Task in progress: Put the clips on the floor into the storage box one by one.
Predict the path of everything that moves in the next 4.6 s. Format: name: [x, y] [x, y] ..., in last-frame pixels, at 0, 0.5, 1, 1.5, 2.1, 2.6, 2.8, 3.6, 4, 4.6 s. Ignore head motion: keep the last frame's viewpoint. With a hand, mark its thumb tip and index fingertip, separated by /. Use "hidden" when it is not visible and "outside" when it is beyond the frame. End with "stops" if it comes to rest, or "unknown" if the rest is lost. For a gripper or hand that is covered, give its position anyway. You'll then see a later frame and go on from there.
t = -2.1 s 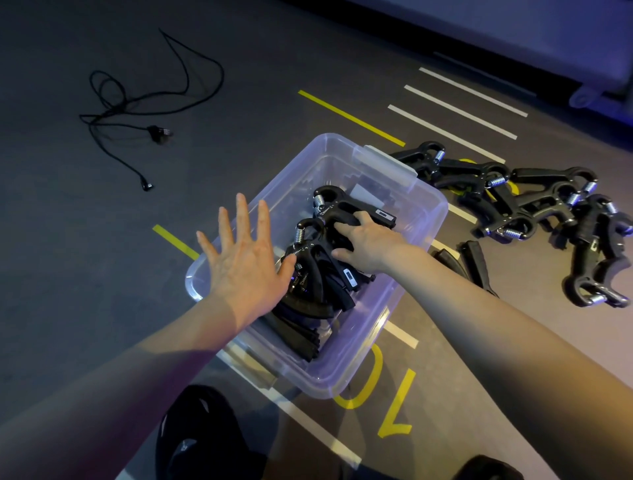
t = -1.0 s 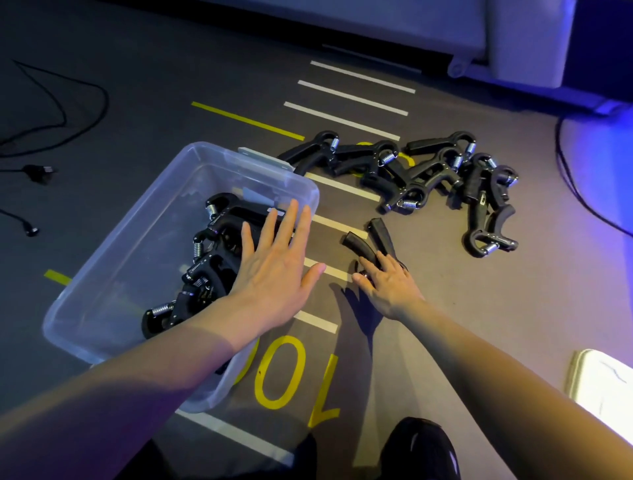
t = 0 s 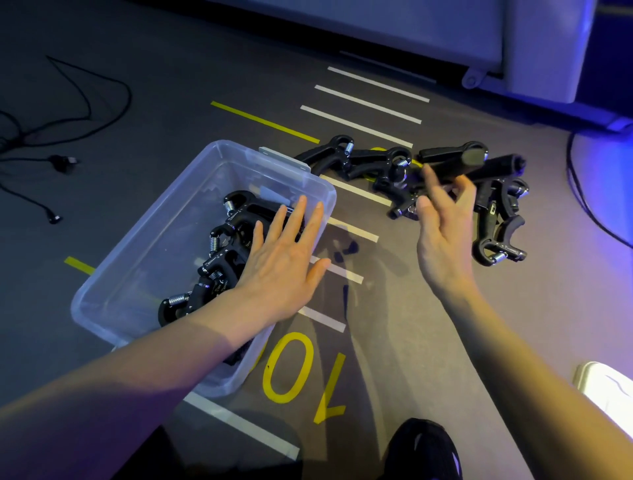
black hand-grip clip with spring: [467, 170] [248, 210] [215, 237] [203, 254] [225, 248] stops
left hand: [328, 251]/[316, 192] [225, 239]/[208, 178] [187, 251]/[193, 229] [177, 269]/[192, 227] [189, 275]/[178, 226] [192, 279]/[175, 232] [193, 259]/[169, 214] [347, 222]/[317, 169] [358, 219]/[331, 166] [354, 220]/[332, 168]
right hand: [423, 193]/[426, 166] [230, 257]/[224, 218] [212, 271]/[192, 254] [197, 295]/[193, 296] [221, 289]/[225, 287] [232, 305]/[215, 274] [224, 310]/[213, 277] [376, 188]/[395, 170] [367, 179]/[378, 169] [389, 200]/[385, 189]

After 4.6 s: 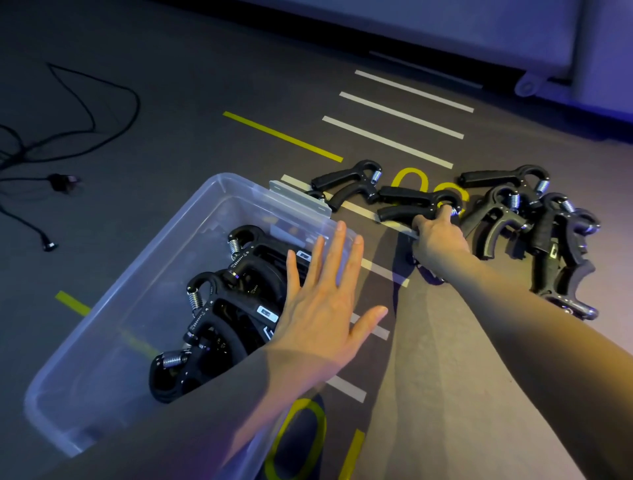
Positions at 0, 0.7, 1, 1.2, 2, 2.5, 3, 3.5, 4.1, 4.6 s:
black hand-grip clip with spring: [420, 205] [437, 210] [365, 184] [214, 293] [165, 400] [183, 394] stops
black hand-grip clip with spring: [427, 265] [427, 265] [427, 265] [427, 265] [427, 265] [427, 265] [427, 265] [427, 265] [439, 256] [489, 239]
left hand: [388, 301]/[360, 223] [369, 312]/[334, 232] [257, 296]/[211, 225] [122, 333]/[68, 272] [88, 374]/[46, 314] [108, 363]/[63, 304] [202, 341]/[152, 269] [394, 342]/[359, 248] [384, 319]/[360, 243] [374, 335]/[339, 250]
right hand: [424, 238]/[420, 223] [469, 226]/[458, 220] [423, 205]/[409, 197] [278, 274]/[265, 259] [180, 368]/[169, 334] [170, 421]/[156, 340] [180, 328]/[184, 277] [417, 273]/[448, 245] [436, 281]/[441, 283] [504, 249]/[497, 235]

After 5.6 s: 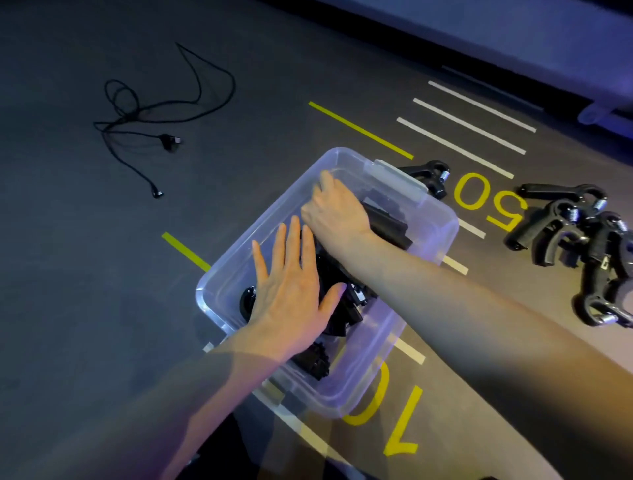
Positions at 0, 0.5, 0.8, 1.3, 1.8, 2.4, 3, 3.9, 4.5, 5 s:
black hand-grip clip with spring: [376, 222] [353, 222] [357, 218] stops
black hand-grip clip with spring: [603, 294] [603, 294] [603, 294] [603, 294] [603, 294] [603, 294] [595, 294] [420, 230] [317, 239] [316, 254]
left hand: [343, 270]/[300, 212] [336, 273]/[299, 216] [339, 274]/[302, 217] [366, 269]/[327, 211] [466, 261]/[445, 198] [498, 266]/[472, 213] [494, 266]/[471, 211] [444, 287]/[398, 193] [320, 256]/[324, 249] [309, 261]/[314, 253]
right hand: [316, 206]/[314, 210] [340, 260]/[348, 207] [363, 247]/[363, 198] [346, 225]/[361, 187] [476, 228]/[505, 196] [563, 293]/[566, 295] [579, 308]/[575, 299] [438, 178]/[427, 165] [318, 226]/[310, 209] [331, 287]/[316, 261]

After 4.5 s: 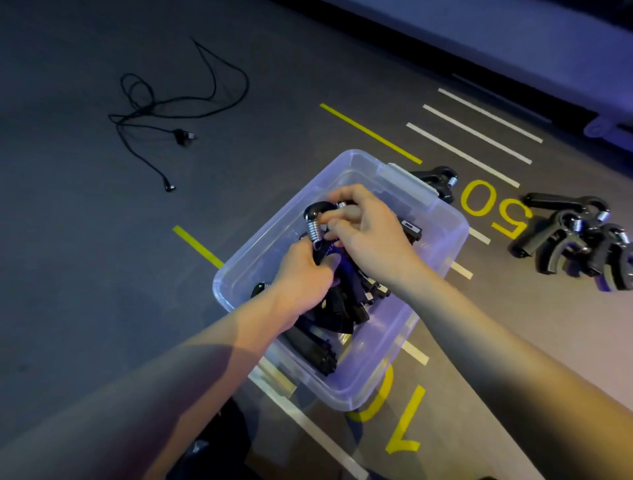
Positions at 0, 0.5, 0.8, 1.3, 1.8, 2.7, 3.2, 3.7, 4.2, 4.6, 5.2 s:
black hand-grip clip with spring: [329, 238] [327, 253] [334, 256] [336, 262] [347, 261] stops
black hand-grip clip with spring: [554, 238] [554, 238] [554, 238] [554, 238] [554, 238] [558, 236] [551, 239] [446, 215] [304, 317] [304, 311] [306, 299]
left hand: [334, 254]/[338, 248] [323, 258]/[327, 252] [319, 267]/[327, 264] [326, 268]/[320, 254] [439, 239]/[408, 180] [520, 254]/[491, 205] [511, 263]/[486, 210] [371, 220]/[359, 163] [272, 266]/[255, 214] [274, 271]/[255, 217] [317, 259]/[283, 206]
right hand: [336, 224]/[328, 208] [343, 284]/[328, 260] [342, 296]/[343, 258] [349, 297]/[347, 256] [427, 235]/[453, 193] [544, 254]/[538, 256] [567, 267]/[557, 254] [485, 264]/[472, 238] [341, 317]/[308, 312] [333, 325]/[314, 320] [314, 303]/[318, 266]

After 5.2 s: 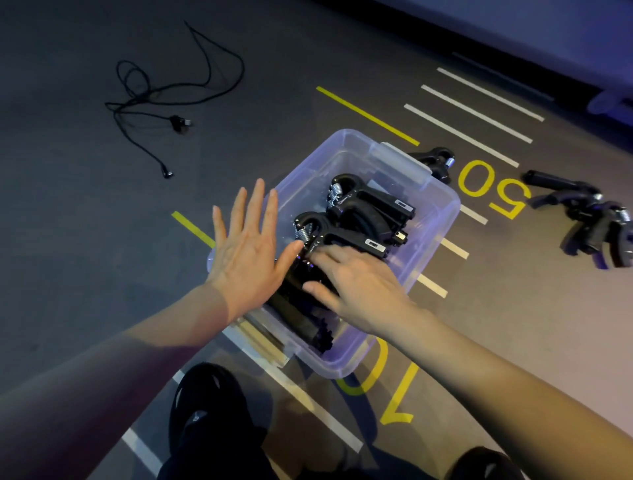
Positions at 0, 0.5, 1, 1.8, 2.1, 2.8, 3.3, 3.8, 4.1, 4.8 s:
black hand-grip clip with spring: [608, 230] [608, 230] [608, 230] outside [579, 141] [363, 192] [360, 198] [371, 195] stops
left hand: [307, 235]/[274, 185] [475, 246]/[455, 181] [511, 233]/[483, 189] [487, 239]/[462, 207] [468, 240]/[448, 176] [346, 249]/[329, 189] [357, 254]/[343, 196] [378, 251]/[362, 191] [402, 232]/[390, 173] [527, 205]/[486, 162]
right hand: [305, 278]/[310, 244] [511, 232]/[540, 207] [577, 232]/[599, 230] outside outside [411, 181]/[395, 177] [372, 218]/[372, 194] [370, 216]/[379, 188] [373, 207]/[373, 179] [563, 225]/[592, 216]

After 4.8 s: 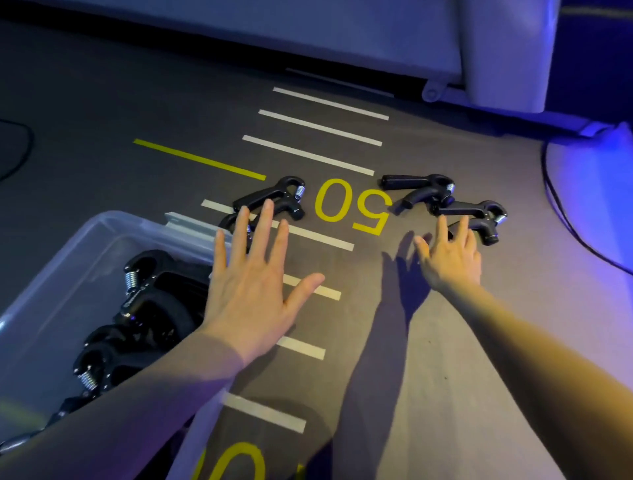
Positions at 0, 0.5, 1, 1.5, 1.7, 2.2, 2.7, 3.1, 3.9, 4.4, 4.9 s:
black hand-grip clip with spring: [475, 218] [472, 217] [468, 226] [305, 209] [169, 296] [125, 327] [139, 367] stops
left hand: [320, 268]/[285, 210] [316, 259]/[281, 240] [305, 278]/[280, 217] [123, 394]/[93, 284] [28, 428]/outside [2, 454]/outside [13, 453]/outside [16, 453]/outside [74, 314]/[26, 251] [104, 312]/[53, 264] [103, 311]/[49, 264]
right hand: [418, 234]/[444, 215] [425, 223]/[442, 224] [472, 242]/[456, 248] [332, 304]/[310, 260] [184, 385]/[174, 348] [161, 417]/[172, 383] outside/[122, 445] [106, 436]/[93, 369] [221, 218]/[235, 203] unknown

